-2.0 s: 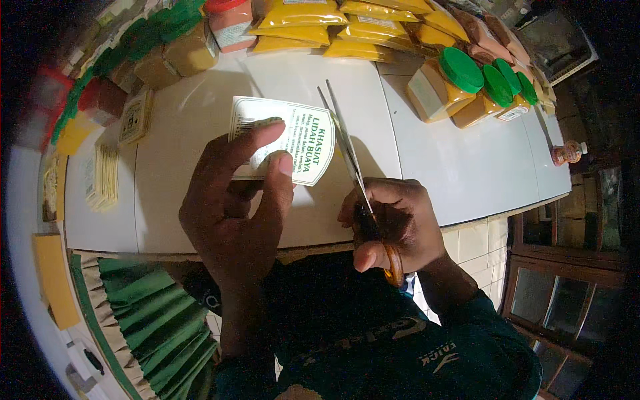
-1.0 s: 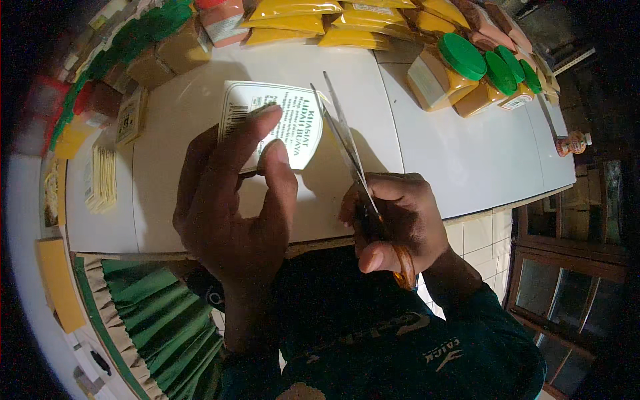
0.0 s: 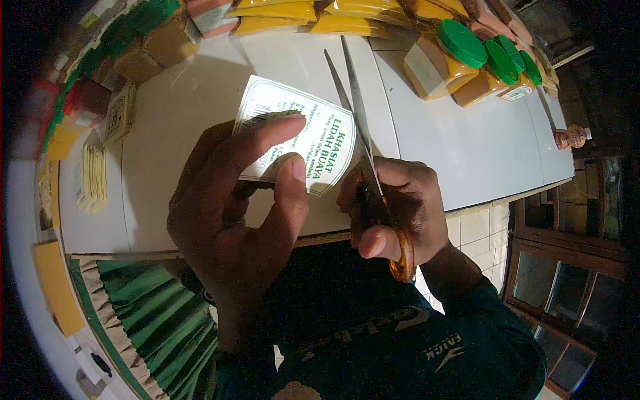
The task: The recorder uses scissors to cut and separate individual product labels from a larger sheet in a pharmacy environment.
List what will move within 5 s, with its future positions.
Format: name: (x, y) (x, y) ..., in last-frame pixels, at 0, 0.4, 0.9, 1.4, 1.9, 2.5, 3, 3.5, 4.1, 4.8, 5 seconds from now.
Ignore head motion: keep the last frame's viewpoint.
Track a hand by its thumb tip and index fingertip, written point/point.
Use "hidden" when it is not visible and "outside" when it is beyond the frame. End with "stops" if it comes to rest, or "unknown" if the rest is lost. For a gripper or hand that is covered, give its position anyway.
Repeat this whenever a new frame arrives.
orange-handled scissors: (370, 178) (387, 164) (378, 184) (374, 183) (370, 184) (365, 184) (365, 190) (355, 209) (368, 200) (378, 191) (393, 174)
white label with green print: (295, 135) (249, 141) (115, 157) (65, 220) (84, 213) (91, 214) (75, 220) (241, 200) (279, 155) (309, 159) (293, 154)
left hand: (291, 163)/(291, 121) (255, 163)/(226, 108) (102, 166)/(95, 172) (58, 231)/(55, 231) (85, 216)/(80, 210) (88, 214)/(79, 217) (81, 227)/(77, 220) (236, 226)/(211, 185) (254, 186)/(240, 159) (290, 189)/(278, 177) (274, 187)/(262, 169)
right hand: (347, 260)/(357, 206) (391, 217)/(363, 185) (365, 236)/(357, 191) (352, 241)/(353, 192) (344, 234)/(352, 189) (343, 237)/(348, 189) (333, 246)/(343, 196) (347, 286)/(331, 211) (355, 290)/(340, 214) (356, 269)/(351, 210) (371, 235)/(359, 197)

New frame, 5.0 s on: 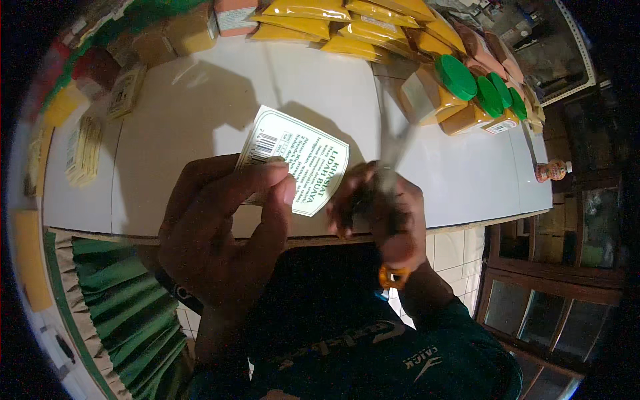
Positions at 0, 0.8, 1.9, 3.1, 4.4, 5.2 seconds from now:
orange-handled scissors: (385, 188) (366, 193) (364, 204) (352, 202) (354, 196) (369, 184)
white label with green print: (295, 160) (60, 209) (60, 194) stops
white label with green print: hidden (82, 143) (116, 120) (280, 135) (282, 127) (287, 154)
left hand: (274, 187)/(270, 167) (64, 196)/(60, 194) (101, 148)/(93, 130) (277, 173)/(277, 130) (281, 161)/(278, 118) (277, 179)/(277, 153)
right hand: (362, 239)/(349, 208) (349, 244)/(343, 197) (348, 267)/(335, 208) (338, 278)/(328, 216) (325, 262)/(336, 219) (345, 235)/(341, 205)

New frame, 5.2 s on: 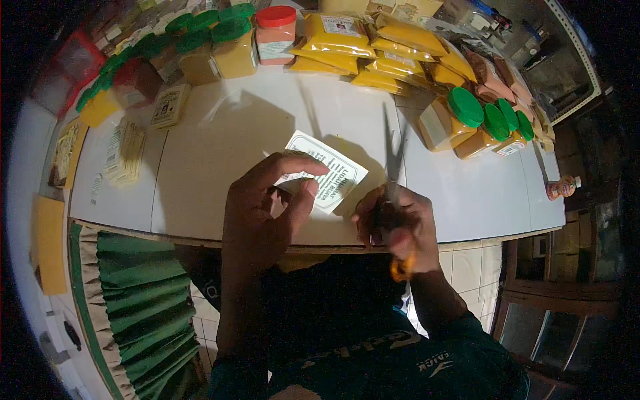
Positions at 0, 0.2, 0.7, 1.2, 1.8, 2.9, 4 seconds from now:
orange-handled scissors: (391, 198) (391, 200) (365, 224) (375, 218) (375, 218) (374, 213) (375, 210)
white label with green print: (323, 172) (301, 165) (294, 133) (320, 144) (318, 146) (316, 144) (331, 163)
left hand: (316, 192)/(317, 170) (304, 184)/(303, 165) (309, 167)/(307, 139) (355, 179)/(341, 155) (346, 179)/(337, 153) (345, 175)/(334, 149) (357, 194)/(346, 171)
right hand: (371, 237)/(367, 216) (383, 245)/(364, 218) (367, 288)/(350, 236) (375, 285)/(355, 231) (356, 283)/(359, 234) (352, 274)/(362, 233) (344, 259)/(372, 233)

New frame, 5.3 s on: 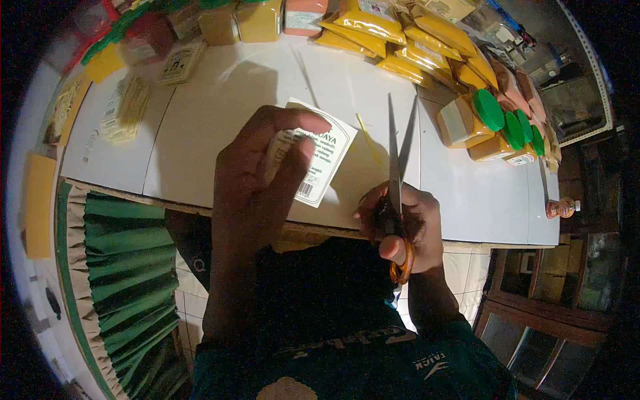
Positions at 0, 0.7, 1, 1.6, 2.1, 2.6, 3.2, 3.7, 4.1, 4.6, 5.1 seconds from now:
orange-handled scissors: (395, 198) (390, 202) (390, 203) (388, 203) (386, 202) (383, 202) (408, 195) (391, 201) (391, 201) (391, 201) (385, 202)
white label with green print: (312, 152) (343, 151) (342, 151) (334, 148) (331, 146) (324, 144) (325, 146) (340, 148) (339, 145) (339, 144) (329, 145)
left hand: (307, 154)/(315, 127) (352, 173)/(350, 148) (353, 172)/(350, 147) (343, 173)/(342, 148) (338, 172)/(341, 145) (327, 170)/(331, 144) (330, 175)/(337, 149) (349, 178)/(349, 149) (348, 175)/(352, 148) (350, 173)/(351, 146) (329, 174)/(337, 148)
right hand: (379, 253)/(371, 210) (378, 279)/(368, 217) (359, 273)/(370, 223) (376, 274)/(370, 222) (375, 268)/(370, 224) (365, 275)/(370, 225) (382, 251)/(380, 217) (398, 278)/(368, 222) (393, 278)/(370, 222) (387, 271)/(370, 223) (377, 275)/(371, 226)

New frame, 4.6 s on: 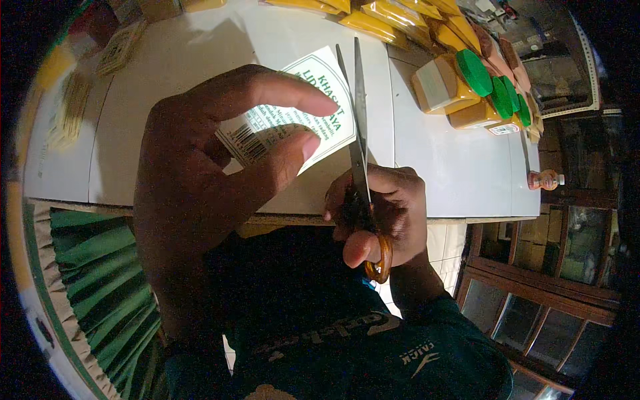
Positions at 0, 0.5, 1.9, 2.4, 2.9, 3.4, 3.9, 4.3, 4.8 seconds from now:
orange-handled scissors: (362, 180) (355, 182) (349, 185) (347, 186) (345, 187) (343, 187) (339, 190) (341, 188) (342, 186)
white label with green print: (289, 112) (277, 114) (256, 115) (246, 116) (244, 115) (239, 116) (234, 126) (243, 124) (245, 122)
left hand: (305, 149)/(306, 113) (279, 152)/(288, 118) (266, 148)/(270, 115) (254, 153)/(257, 119) (252, 148)/(256, 114) (238, 148)/(241, 116) (229, 158)/(237, 133) (237, 159)/(240, 126) (243, 159)/(250, 123)
right hand: (362, 277)/(338, 206) (350, 282)/(339, 209) (330, 281)/(337, 214) (328, 283)/(339, 218) (329, 282)/(339, 218) (327, 281)/(338, 219) (329, 287)/(338, 220) (329, 284)/(333, 216) (327, 276)/(334, 209)

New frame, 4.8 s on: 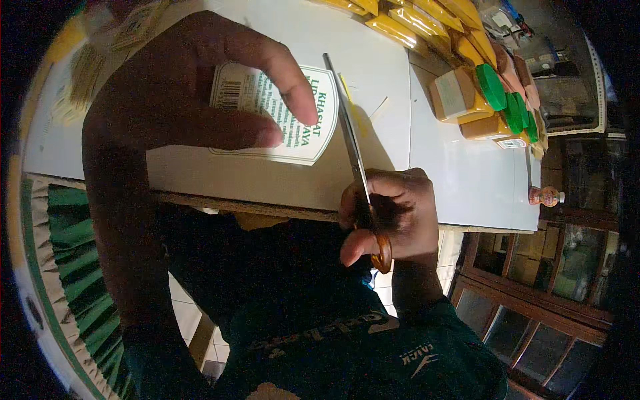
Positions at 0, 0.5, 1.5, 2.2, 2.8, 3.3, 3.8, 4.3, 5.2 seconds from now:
orange-handled scissors: (361, 185) (407, 178) (376, 185) (383, 186) (369, 184) (376, 186) (376, 180) (371, 178) (367, 177)
white label with green print: (273, 112) (100, 82) hidden (32, 143) stops
white label with green print: hidden (48, 82) (69, 78) hidden (277, 48) (315, 95) (313, 90) (303, 93) (296, 91)
left hand: (268, 149)/(275, 114) (104, 112)/(105, 78) (72, 87)/(61, 99) unknown
right hand: (342, 274)/(349, 208) (397, 234)/(373, 189) (363, 244)/(351, 193) (366, 247)/(354, 196) (346, 256)/(344, 193) (363, 254)/(351, 196) (355, 248)/(351, 198) (337, 241)/(353, 203) (338, 245)/(352, 205)

